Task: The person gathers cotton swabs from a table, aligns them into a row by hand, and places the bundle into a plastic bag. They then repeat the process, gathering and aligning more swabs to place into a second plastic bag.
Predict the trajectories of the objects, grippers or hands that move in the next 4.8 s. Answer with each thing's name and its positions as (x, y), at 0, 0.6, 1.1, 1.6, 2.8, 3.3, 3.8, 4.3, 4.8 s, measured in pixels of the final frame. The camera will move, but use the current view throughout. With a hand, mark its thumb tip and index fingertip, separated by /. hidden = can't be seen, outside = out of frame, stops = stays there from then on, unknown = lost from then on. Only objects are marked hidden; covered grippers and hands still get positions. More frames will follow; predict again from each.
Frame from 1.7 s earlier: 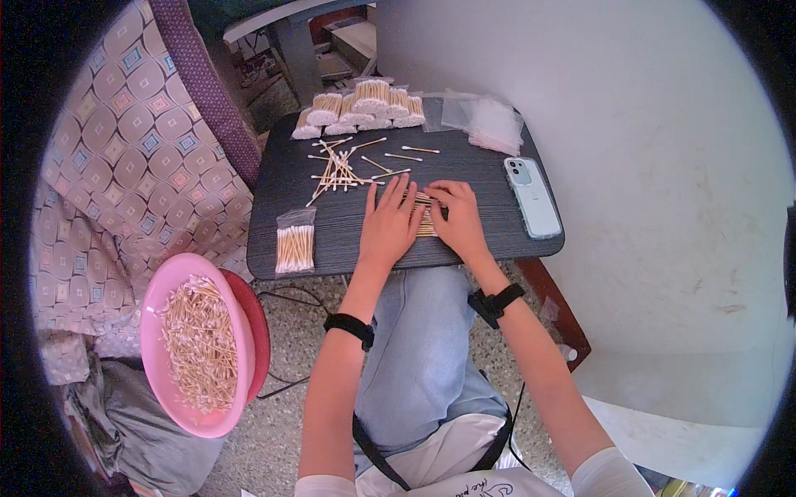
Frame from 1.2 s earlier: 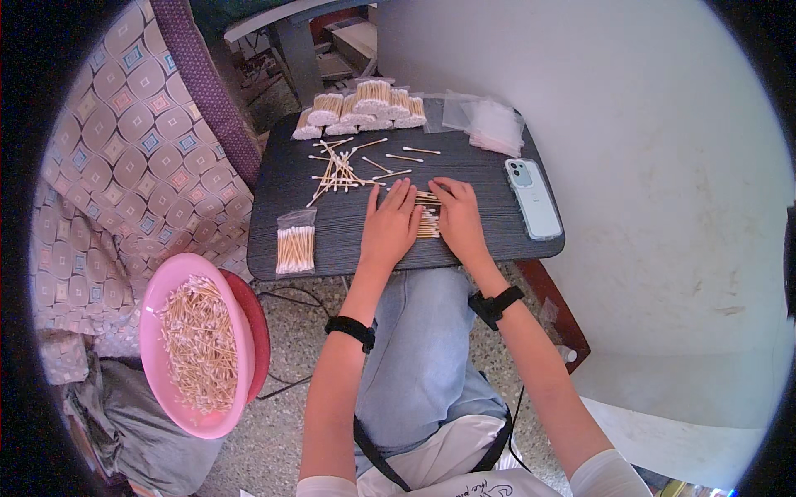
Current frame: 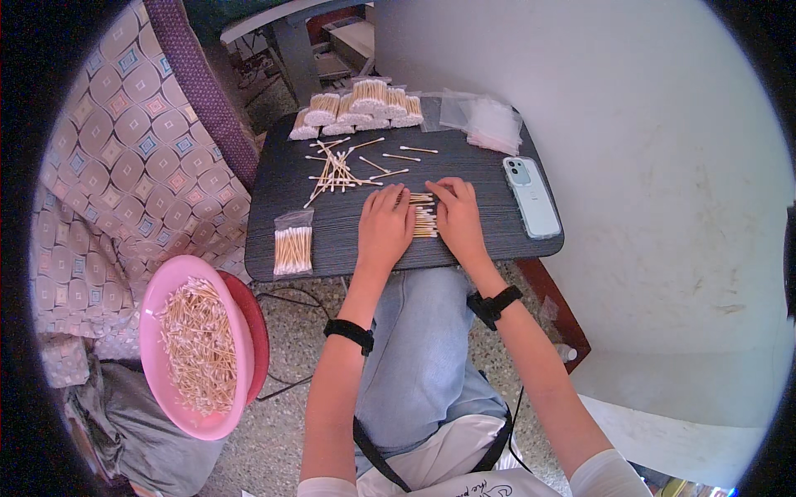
left hand: (411, 207)/(407, 192) (413, 208)/(407, 188) (407, 204)/(405, 182) (385, 199)/(391, 179) (411, 251)/(409, 221) (412, 249)/(401, 213) (412, 241)/(402, 208) (407, 236)/(390, 203) (411, 251)/(408, 217)
right hand: (441, 203)/(430, 189) (441, 206)/(428, 188) (445, 203)/(432, 178) (439, 197)/(431, 176) (431, 251)/(431, 213) (423, 254)/(432, 214) (419, 241)/(426, 208) (414, 227)/(431, 193) (423, 248)/(424, 212)

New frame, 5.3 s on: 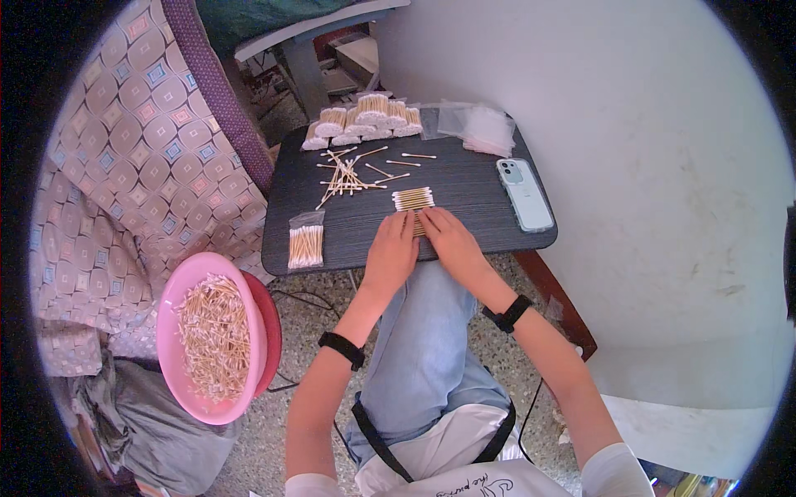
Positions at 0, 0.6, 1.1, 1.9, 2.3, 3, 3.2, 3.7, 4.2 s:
clear zip bag of cotton swabs: (306, 241) (306, 241) (306, 241) (306, 241) (306, 241) (366, 239) stops
bundle of aligned cotton swabs: (418, 225) (417, 229) (418, 233) (419, 293) (419, 300) (419, 273) (410, 242) (408, 243) (396, 243)
left hand: (414, 240)/(410, 214) (410, 235)/(410, 228) (408, 236)/(406, 229) (426, 295)/(420, 289) (401, 272)/(396, 262) (359, 258)/(364, 226) (379, 255)/(369, 224) (392, 248)/(381, 237) (379, 246)/(372, 231)
right hand: (431, 236)/(422, 212) (427, 234)/(425, 225) (428, 237)/(426, 229) (425, 302)/(429, 300) (427, 306)/(426, 322) (428, 281)/(438, 286) (416, 251)/(424, 253) (415, 247)/(424, 247) (403, 247)/(412, 248)

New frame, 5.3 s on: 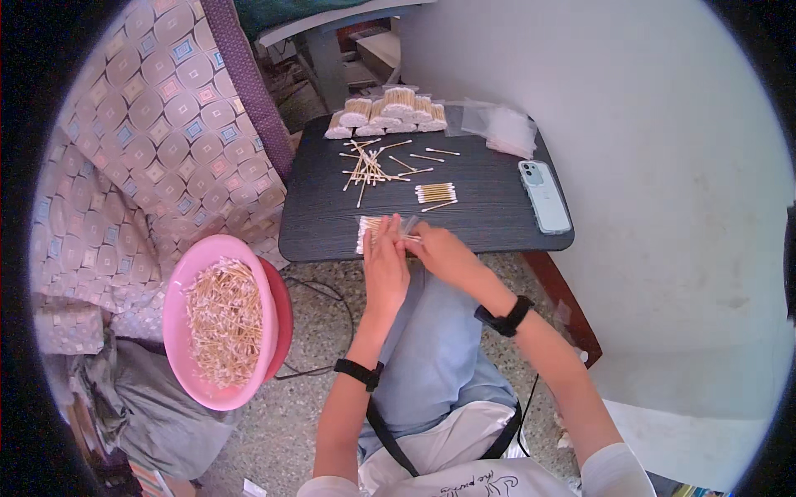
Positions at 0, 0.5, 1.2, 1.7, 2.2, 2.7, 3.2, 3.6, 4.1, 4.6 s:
clear zip bag of cotton swabs: (386, 235) (385, 234) (384, 231) (394, 247) (402, 237) (402, 241) (367, 225) stops
small bundle of aligned cotton swabs: (437, 194) (437, 194) (437, 194) (437, 194) (437, 194) (437, 194) (425, 200) (435, 218) (444, 223) (455, 253)
left hand: (400, 241)/(395, 220) (402, 241)/(396, 226) (375, 240)/(371, 214) (405, 252)/(397, 230) (392, 226)/(396, 215) (386, 219)/(388, 213) (414, 216)/(408, 188) (429, 228)/(426, 212) (432, 230)/(429, 223) (424, 252)/(411, 224)
right hand: (411, 244)/(416, 240) (409, 243)/(414, 242) (399, 240)/(409, 240) (402, 232)/(400, 221) (398, 226)/(388, 212) (399, 227)/(391, 210) (444, 214)/(438, 189) (450, 226)/(443, 211) (447, 229)/(447, 220) (461, 263)/(464, 270)

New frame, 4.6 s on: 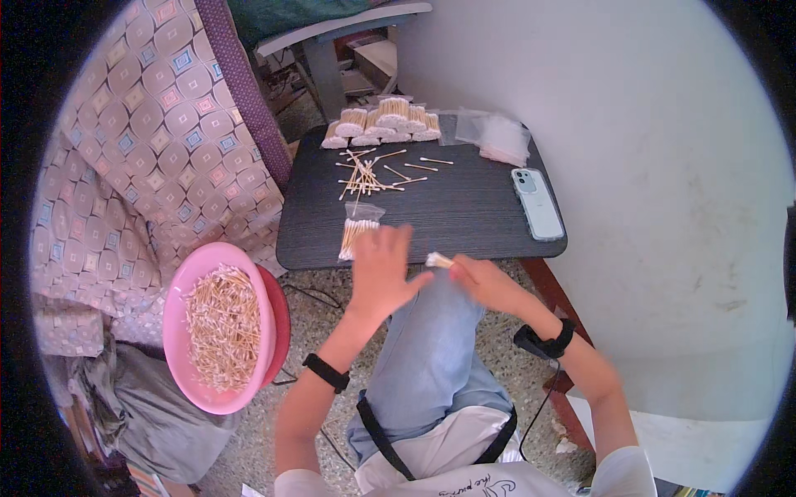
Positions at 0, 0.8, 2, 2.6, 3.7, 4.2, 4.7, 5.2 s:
clear zip bag of cotton swabs: (359, 234) (391, 237) (391, 245) (389, 246) (387, 243) (394, 237) (410, 245) (410, 251)
small bundle of aligned cotton swabs: (443, 262) (426, 253) (411, 250) hidden hidden hidden hidden hidden
left hand: (413, 262)/(400, 235) (402, 252)/(397, 242) (397, 258)/(403, 242) (401, 263)/(398, 236) (399, 272)/(407, 236) (391, 248)/(372, 221) (420, 257)/(411, 228) (404, 249)/(403, 234)
right hand: (449, 272)/(454, 278) (434, 260)/(438, 265) (412, 258)/(418, 261) (413, 251)/(417, 248) (407, 247)/(410, 241) (411, 233)/(411, 224) (408, 229)/(399, 220) (410, 236)/(400, 229)

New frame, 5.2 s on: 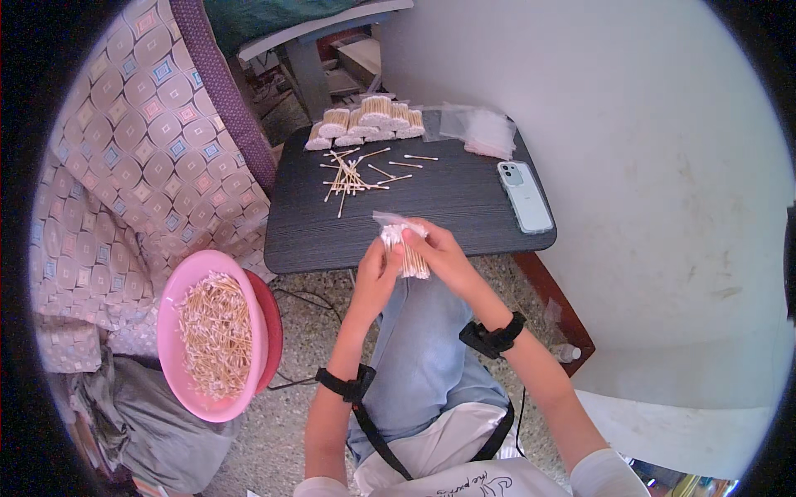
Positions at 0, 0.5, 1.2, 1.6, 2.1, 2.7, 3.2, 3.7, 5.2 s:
clear zip bag of cotton swabs: (404, 247) (410, 228) (409, 245) (402, 242) (402, 232) (356, 238) (313, 232) stops
pile of loose cotton swabs: (347, 178) (347, 178) (347, 178) (347, 178) (347, 178) (347, 178) (357, 176) (394, 198) (418, 200)
left hand: (398, 246)/(397, 231) (403, 220)/(404, 208) (399, 217)/(400, 218) (407, 235)/(404, 227) (401, 223)/(398, 208) (332, 211)/(345, 222) (331, 234)/(316, 209) (389, 217)/(366, 187) (412, 221)/(397, 178)
right hand: (404, 232)/(394, 226) (409, 221)/(395, 201) (420, 215)/(417, 220) (414, 224)/(417, 225) (406, 221)/(404, 211) (390, 214)/(390, 195) (338, 199)/(350, 156) (407, 217)/(389, 195) (430, 218)/(424, 176)

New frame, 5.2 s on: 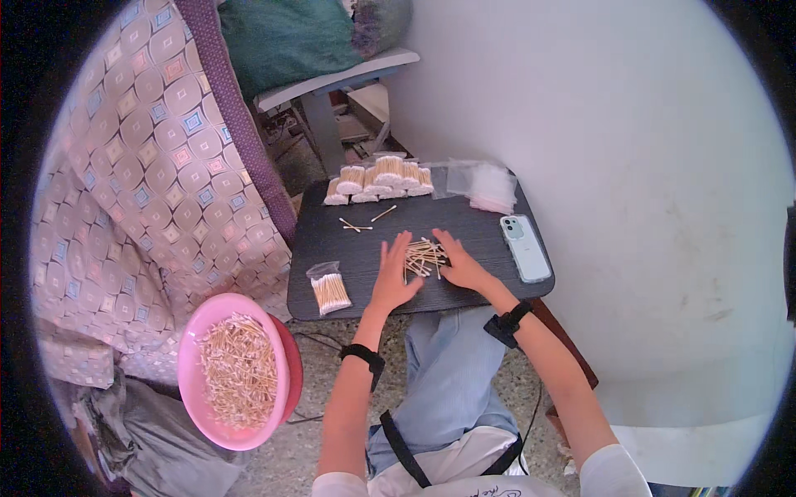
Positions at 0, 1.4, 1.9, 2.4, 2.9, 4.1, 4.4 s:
pile of loose cotton swabs: (424, 256) (416, 265) (408, 261) (395, 265) (412, 264) stops
left hand: (419, 274)/(404, 236) (408, 272)/(414, 252) (393, 267)/(399, 242) (402, 291)/(400, 267) (407, 273)/(402, 251) (403, 250)/(403, 244) (414, 275)/(413, 253)
right hand: (435, 270)/(428, 232) (422, 273)/(414, 246) (424, 267)/(422, 243) (426, 271)/(415, 251) (432, 270)/(413, 247) (418, 257)/(417, 251) (423, 275)/(417, 249)

